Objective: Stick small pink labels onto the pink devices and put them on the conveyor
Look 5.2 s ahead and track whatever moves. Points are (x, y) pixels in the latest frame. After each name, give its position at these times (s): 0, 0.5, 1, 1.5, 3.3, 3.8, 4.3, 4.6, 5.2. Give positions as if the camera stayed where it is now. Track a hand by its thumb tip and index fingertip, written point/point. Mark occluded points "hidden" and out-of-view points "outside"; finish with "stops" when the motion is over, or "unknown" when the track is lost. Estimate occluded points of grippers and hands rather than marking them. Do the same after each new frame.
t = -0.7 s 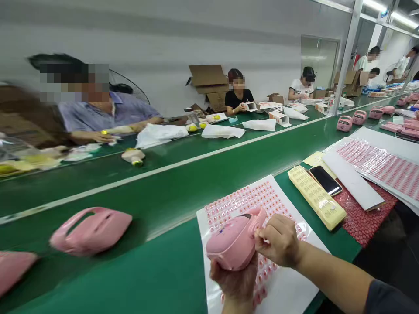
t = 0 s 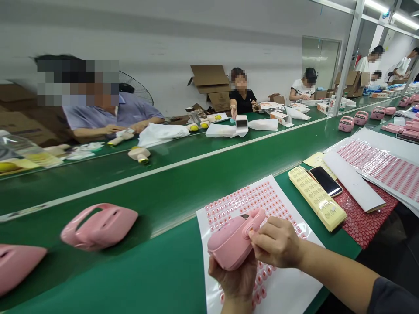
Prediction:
pink device with handle: (234, 241) (232, 248) (226, 251) (223, 256) (264, 152) stops
left hand: (208, 258)/(223, 225) (219, 252)/(235, 229) (222, 253)/(237, 232) (220, 250)/(237, 231) (273, 240)/(273, 234) unknown
right hand: (253, 241)/(247, 242) (251, 236)/(243, 225) (252, 239)/(248, 241) (253, 237)/(254, 238) (304, 181)/(302, 173) (333, 206)/(330, 207) (329, 198)/(327, 200) (333, 202)/(332, 205) (291, 218)/(286, 196)

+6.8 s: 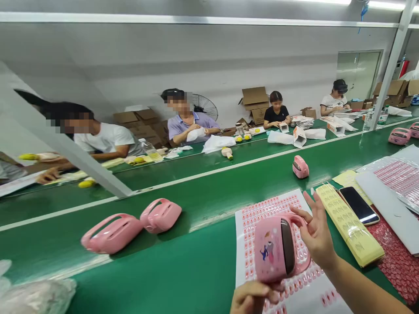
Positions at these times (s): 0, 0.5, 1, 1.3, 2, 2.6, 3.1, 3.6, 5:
pink device with handle: (278, 249) (277, 259) (279, 247) (278, 247) (277, 248) (267, 243) (253, 239) (260, 234) (300, 250)
right hand: (299, 228)/(311, 195) (296, 224)/(302, 198) (281, 243)/(284, 242) (279, 245)/(282, 243) (280, 241)/(281, 243) (339, 225)/(340, 227) (360, 232)/(358, 228) (296, 304)/(295, 304) (303, 228)/(299, 228)

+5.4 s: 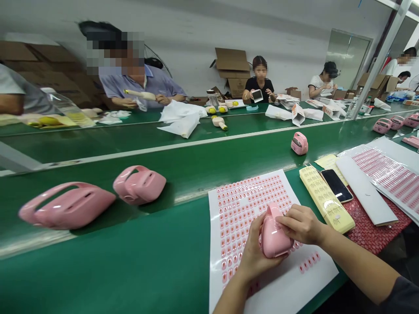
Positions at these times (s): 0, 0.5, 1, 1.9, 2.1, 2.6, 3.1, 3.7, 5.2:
pink device with handle: (276, 233) (274, 235) (272, 236) (238, 225) (220, 227) (220, 226) (220, 225) (224, 225) (242, 215)
left hand: (282, 253)/(265, 215) (281, 254)/(264, 218) (279, 256)/(262, 218) (233, 229)/(228, 210) (202, 225)/(216, 214) (191, 228)/(211, 212) (193, 234)/(215, 212) (205, 235)/(217, 212) (224, 227)/(236, 208)
right hand: (281, 225)/(276, 222) (281, 229)/(276, 228) (281, 229)/(277, 233) (265, 278)/(261, 279) (250, 293)/(251, 294) (244, 296)/(247, 301) (242, 258)/(245, 263) (247, 216)/(244, 220) (264, 207)/(262, 218)

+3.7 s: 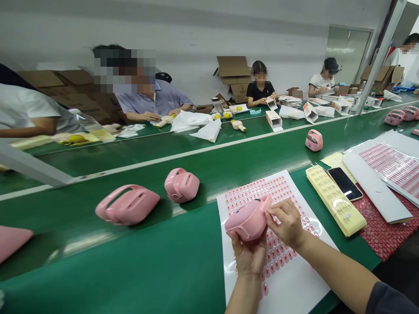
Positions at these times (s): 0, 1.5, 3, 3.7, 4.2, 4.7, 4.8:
pink device with handle: (248, 220) (256, 217) (260, 222) (263, 223) (264, 222) (271, 225) (272, 227)
left hand: (231, 230)/(239, 209) (248, 222)/(256, 204) (244, 221)/(263, 201) (249, 220)/(267, 204) (250, 220)/(265, 205) (252, 223)/(264, 213) (247, 227)/(261, 212)
right hand: (269, 211)/(266, 214) (283, 202)/(282, 212) (277, 204)/(273, 196) (278, 213)/(272, 212) (277, 213)/(277, 212) (280, 207)/(280, 205) (284, 201)/(283, 211)

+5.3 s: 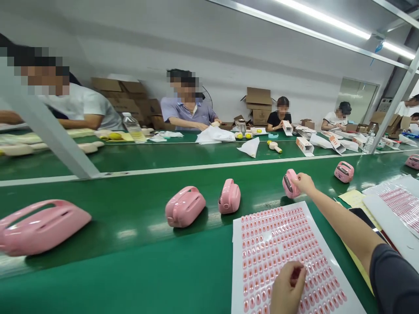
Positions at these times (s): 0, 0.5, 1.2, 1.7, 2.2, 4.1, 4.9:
pink device with handle: (291, 184) (300, 179) stops
pink device with handle: (230, 197) (230, 197) (268, 212) (295, 266) (297, 261) (316, 275) (302, 269)
left hand: (306, 268)/(306, 272) (302, 276)/(306, 278) (260, 263)/(270, 244) (285, 267)/(284, 245) (286, 253)/(289, 242) unknown
right hand: (289, 180)/(292, 183) (245, 182)/(250, 179) (286, 199)/(293, 211) (371, 254)/(364, 246) (383, 262)/(383, 266) (316, 270)/(322, 271) (359, 254)/(355, 254)

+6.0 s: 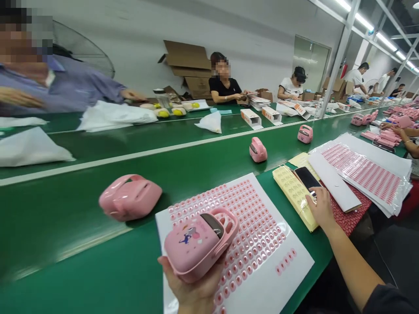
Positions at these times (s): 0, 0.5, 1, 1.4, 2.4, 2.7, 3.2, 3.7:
pink device with handle: (198, 245) (192, 243) (201, 238) (234, 233) (247, 245) (245, 246) stops
left hand: (160, 247)/(188, 227) (141, 266)/(180, 228) (157, 253)/(189, 226) (245, 247)/(212, 224) (260, 259)/(237, 233) (259, 260)/(236, 235) (259, 260)/(235, 234) (258, 263)/(234, 237)
right hand: (306, 197)/(305, 194) (230, 312)/(234, 310) (231, 311)/(235, 311) (244, 253)/(237, 254) (258, 238)/(249, 245) (257, 239)/(253, 250) (256, 239)/(253, 250) (253, 244)/(250, 252)

